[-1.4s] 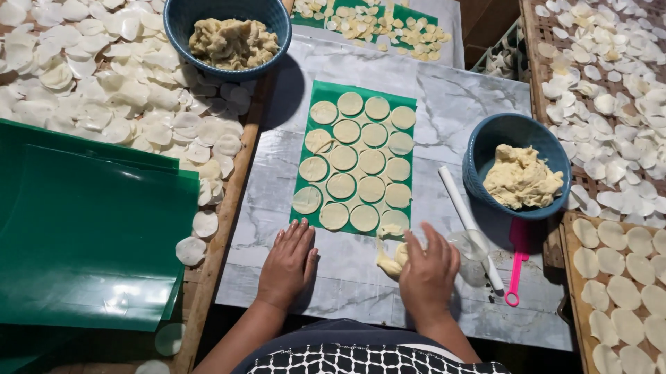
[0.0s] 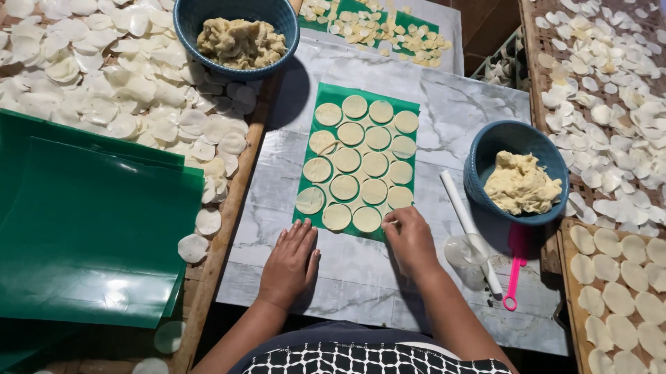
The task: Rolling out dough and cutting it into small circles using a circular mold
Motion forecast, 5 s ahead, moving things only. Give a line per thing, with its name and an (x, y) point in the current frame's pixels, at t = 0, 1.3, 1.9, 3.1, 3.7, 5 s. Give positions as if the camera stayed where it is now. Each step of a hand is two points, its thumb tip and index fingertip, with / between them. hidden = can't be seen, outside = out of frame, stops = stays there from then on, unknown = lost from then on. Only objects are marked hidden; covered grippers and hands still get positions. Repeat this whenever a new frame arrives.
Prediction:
stringy dough trimmings: (390, 219) (390, 176) (396, 155) (405, 127) (392, 133) (366, 155)
right hand: (383, 228)/(385, 225) (388, 185)/(390, 182) (400, 158)/(400, 155) (409, 119)/(406, 119) (391, 139)/(394, 130) (413, 193)/(411, 183)

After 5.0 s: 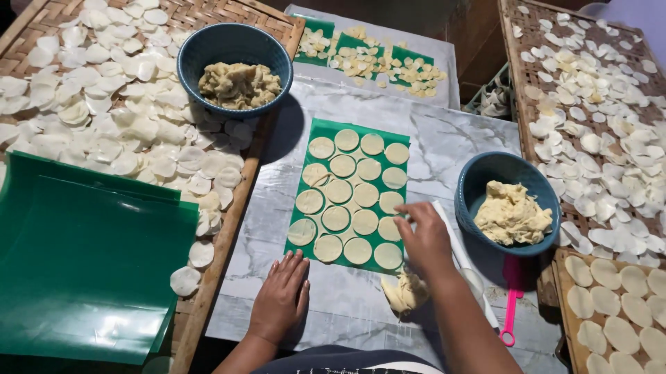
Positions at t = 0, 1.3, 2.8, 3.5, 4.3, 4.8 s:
stringy dough trimmings: (351, 185) (336, 151) (321, 187) (327, 183) (330, 198) (313, 217)
right hand: (397, 222)/(395, 212) (332, 154)/(339, 153) (323, 189)/(327, 191) (328, 180)/(330, 181) (336, 197)/(326, 193) (318, 217)/(320, 215)

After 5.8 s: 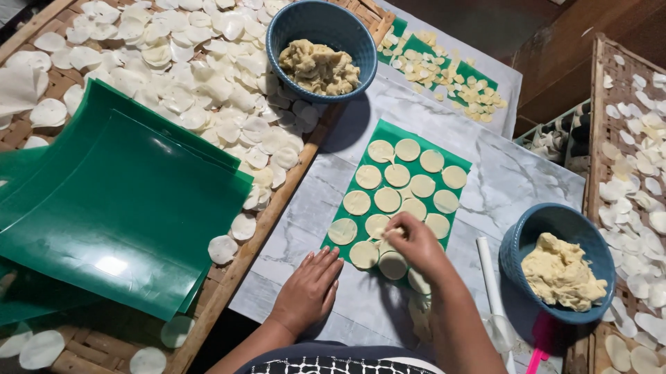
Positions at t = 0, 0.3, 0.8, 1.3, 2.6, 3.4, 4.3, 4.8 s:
stringy dough trimmings: (391, 234) (397, 216) (425, 207) (401, 191) (431, 188) (440, 254) (452, 316) hidden
right hand: (387, 236)/(388, 233) (395, 218)/(396, 217) (437, 201)/(430, 200) (401, 189)/(407, 187) (438, 180)/(431, 183) (448, 247)/(443, 245) (448, 327)/(451, 319) (463, 354)/(476, 328)

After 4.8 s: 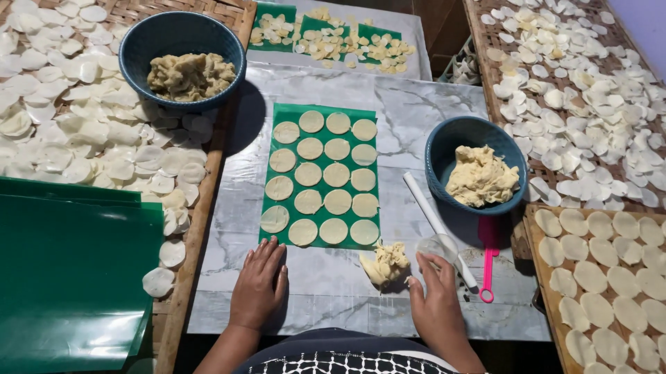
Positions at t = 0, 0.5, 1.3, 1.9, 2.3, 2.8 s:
small lump of scrap dough: (384, 265) (384, 265) (384, 265) (379, 265) (400, 266) (480, 164)
right hand: (413, 283)/(417, 257) (390, 229)/(388, 231) (384, 214)/(381, 210) (372, 279)/(388, 239) (393, 270)/(399, 246) (459, 167)/(507, 140)

